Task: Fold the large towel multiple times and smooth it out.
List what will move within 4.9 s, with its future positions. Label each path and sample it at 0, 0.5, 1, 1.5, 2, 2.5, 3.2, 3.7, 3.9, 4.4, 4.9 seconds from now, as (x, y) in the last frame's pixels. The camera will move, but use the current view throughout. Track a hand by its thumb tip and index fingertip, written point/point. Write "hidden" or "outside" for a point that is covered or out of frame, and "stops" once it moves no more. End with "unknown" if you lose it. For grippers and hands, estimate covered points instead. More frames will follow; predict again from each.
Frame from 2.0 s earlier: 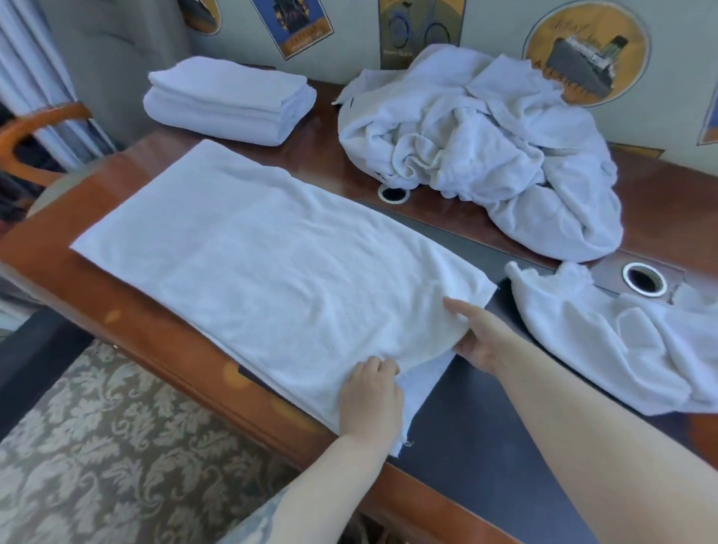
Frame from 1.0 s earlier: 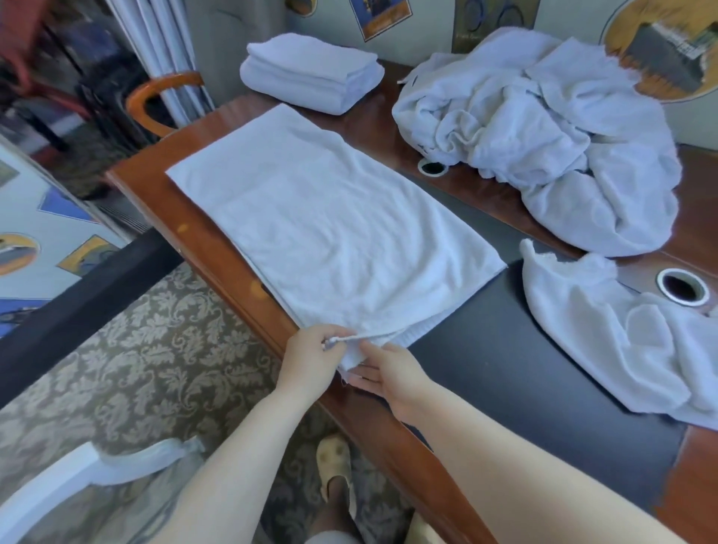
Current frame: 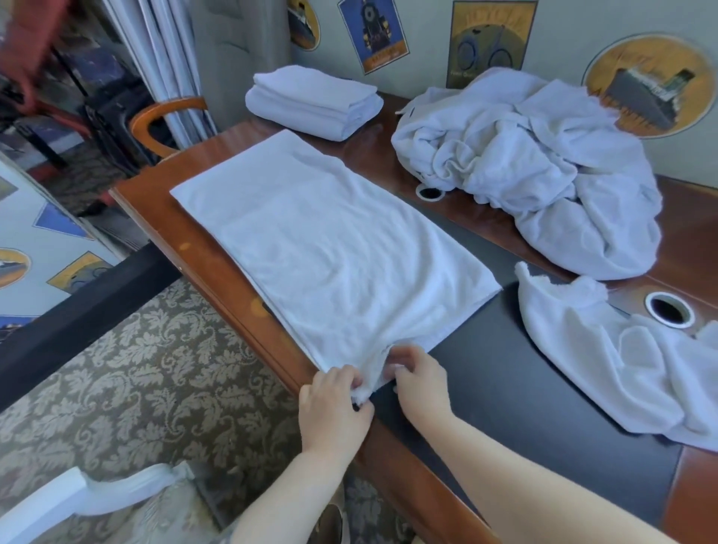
large white towel: (331, 252) (337, 252) (366, 290) (374, 287) (370, 296) (363, 277) (363, 275) (321, 249) (315, 249) (329, 243) (317, 247)
left hand: (367, 402)/(363, 388) (378, 367)/(393, 349) (495, 426)/(481, 404) (428, 361)/(400, 315) (412, 370)/(396, 327) (326, 307)/(332, 275) (294, 220)/(300, 200) (297, 158)/(282, 161) (300, 163)/(294, 165) (296, 155)/(297, 170) (295, 148)/(299, 156)
right hand: (400, 368)/(387, 354) (461, 277)/(461, 285) (537, 315)/(541, 308) (431, 386)/(450, 326) (425, 385)/(440, 345) (331, 300)/(347, 274) (303, 235)/(322, 213) (291, 205)/(315, 193) (296, 202)/(320, 188) (357, 207)/(386, 197) (361, 214)/(391, 207)

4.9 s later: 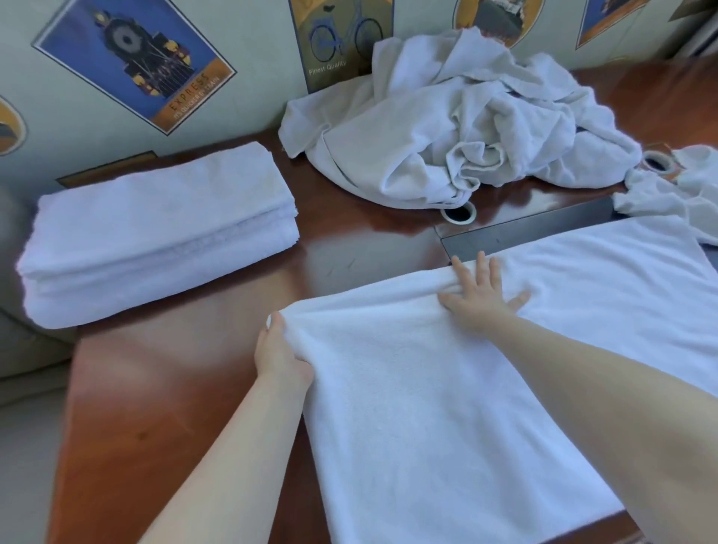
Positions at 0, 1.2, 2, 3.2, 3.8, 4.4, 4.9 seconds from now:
large white towel: (510, 376) (518, 393) (499, 347) (577, 341) (577, 338) (595, 344) (562, 359)
left hand: (280, 307)/(288, 309) (397, 419)/(395, 360) (607, 425)/(625, 391) (660, 235)/(673, 245) (652, 237)/(658, 234) (695, 206)/(692, 209) unknown
right hand: (444, 294)/(453, 258) (352, 542)/(339, 493) (682, 441)/(708, 415) outside outside outside (713, 451)/outside

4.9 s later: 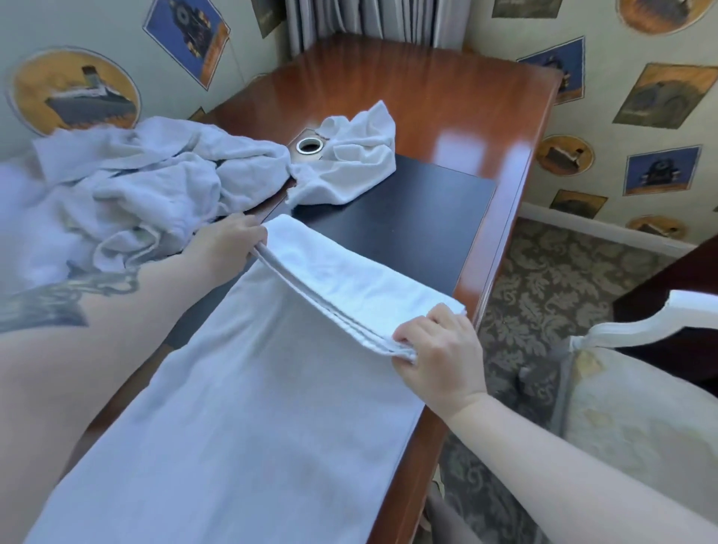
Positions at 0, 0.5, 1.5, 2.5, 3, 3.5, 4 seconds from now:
large white towel: (269, 387) (264, 401) (265, 409) (336, 325) (326, 364) (285, 450) (270, 472)
right hand: (411, 357)/(406, 349) (420, 397)/(411, 381) (391, 333)/(393, 346) (460, 237)/(463, 224) (438, 312)/(430, 294) (405, 492)/(375, 467) (385, 538)/(357, 514)

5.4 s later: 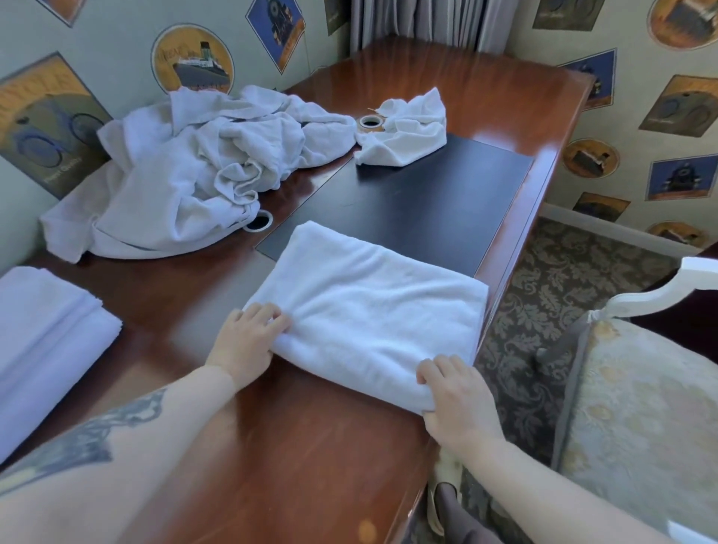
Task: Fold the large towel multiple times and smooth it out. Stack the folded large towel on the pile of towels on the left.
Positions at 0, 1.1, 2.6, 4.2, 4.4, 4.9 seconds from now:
large white towel: (370, 314) (369, 322) (367, 286) outside outside outside
left hand: (247, 355)/(276, 335) (371, 322)/(347, 282) (364, 320)/(364, 337) outside outside outside
right hand: (445, 420)/(428, 391) (389, 369)/(403, 318) (430, 242)/(425, 252) outside outside outside/(29, 329)

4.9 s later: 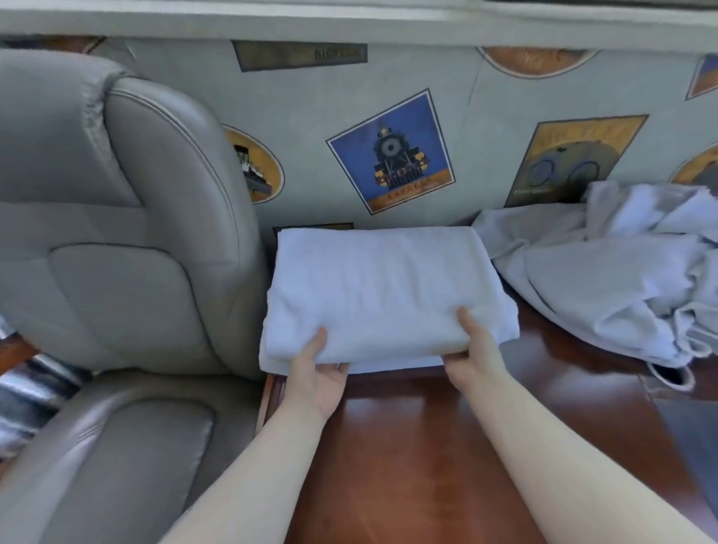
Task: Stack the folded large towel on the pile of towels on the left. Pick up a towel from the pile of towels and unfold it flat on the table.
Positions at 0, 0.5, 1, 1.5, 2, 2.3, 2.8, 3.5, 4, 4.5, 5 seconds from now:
large white towel: (384, 294) (386, 295) (387, 296) (384, 300) (378, 277) stops
left hand: (334, 329)/(328, 317) (359, 299)/(345, 268) (333, 227)/(322, 212) (321, 276)/(310, 252) (416, 422)/(399, 364) (628, 491)/(602, 417) outside outside outside outside outside
right hand: (452, 306)/(458, 307) (451, 283)/(460, 257) (420, 222)/(424, 206) (426, 271)/(441, 243) (530, 428)/(535, 392) outside outside outside outside outside outside

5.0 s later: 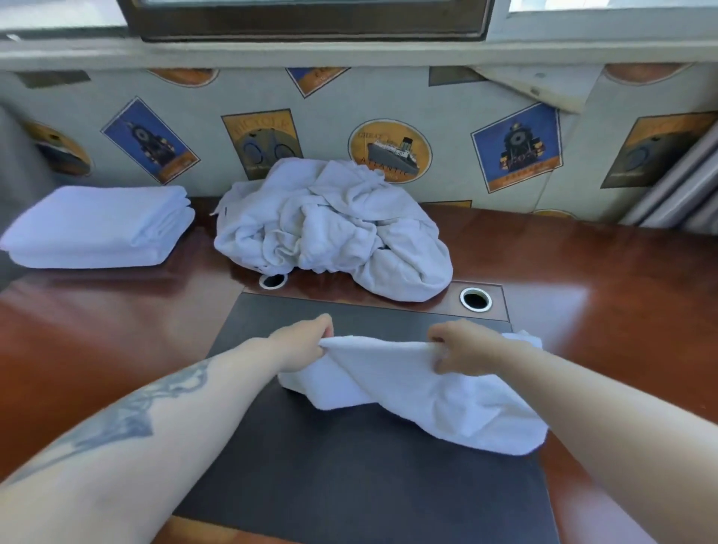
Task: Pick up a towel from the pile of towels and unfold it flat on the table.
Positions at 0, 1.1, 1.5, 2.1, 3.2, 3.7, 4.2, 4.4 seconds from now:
small frayed white towel: (421, 387) (284, 293) (287, 383) (263, 378) (272, 396) (277, 399) (324, 392) (329, 384)
left hand: (324, 346)/(324, 342) (84, 299)/(95, 292) (110, 398)/(132, 383) (340, 403)/(347, 387) (384, 411)/(378, 393) (423, 456)/(397, 395) (329, 439)/(324, 402) (271, 462)/(279, 422)
right hand: (441, 364)/(439, 355) (320, 359)/(316, 342) (317, 494)/(300, 468) (374, 374)/(364, 346) (426, 364)/(413, 357) (440, 323)/(455, 314) (394, 395)/(388, 362) (305, 403)/(305, 364)

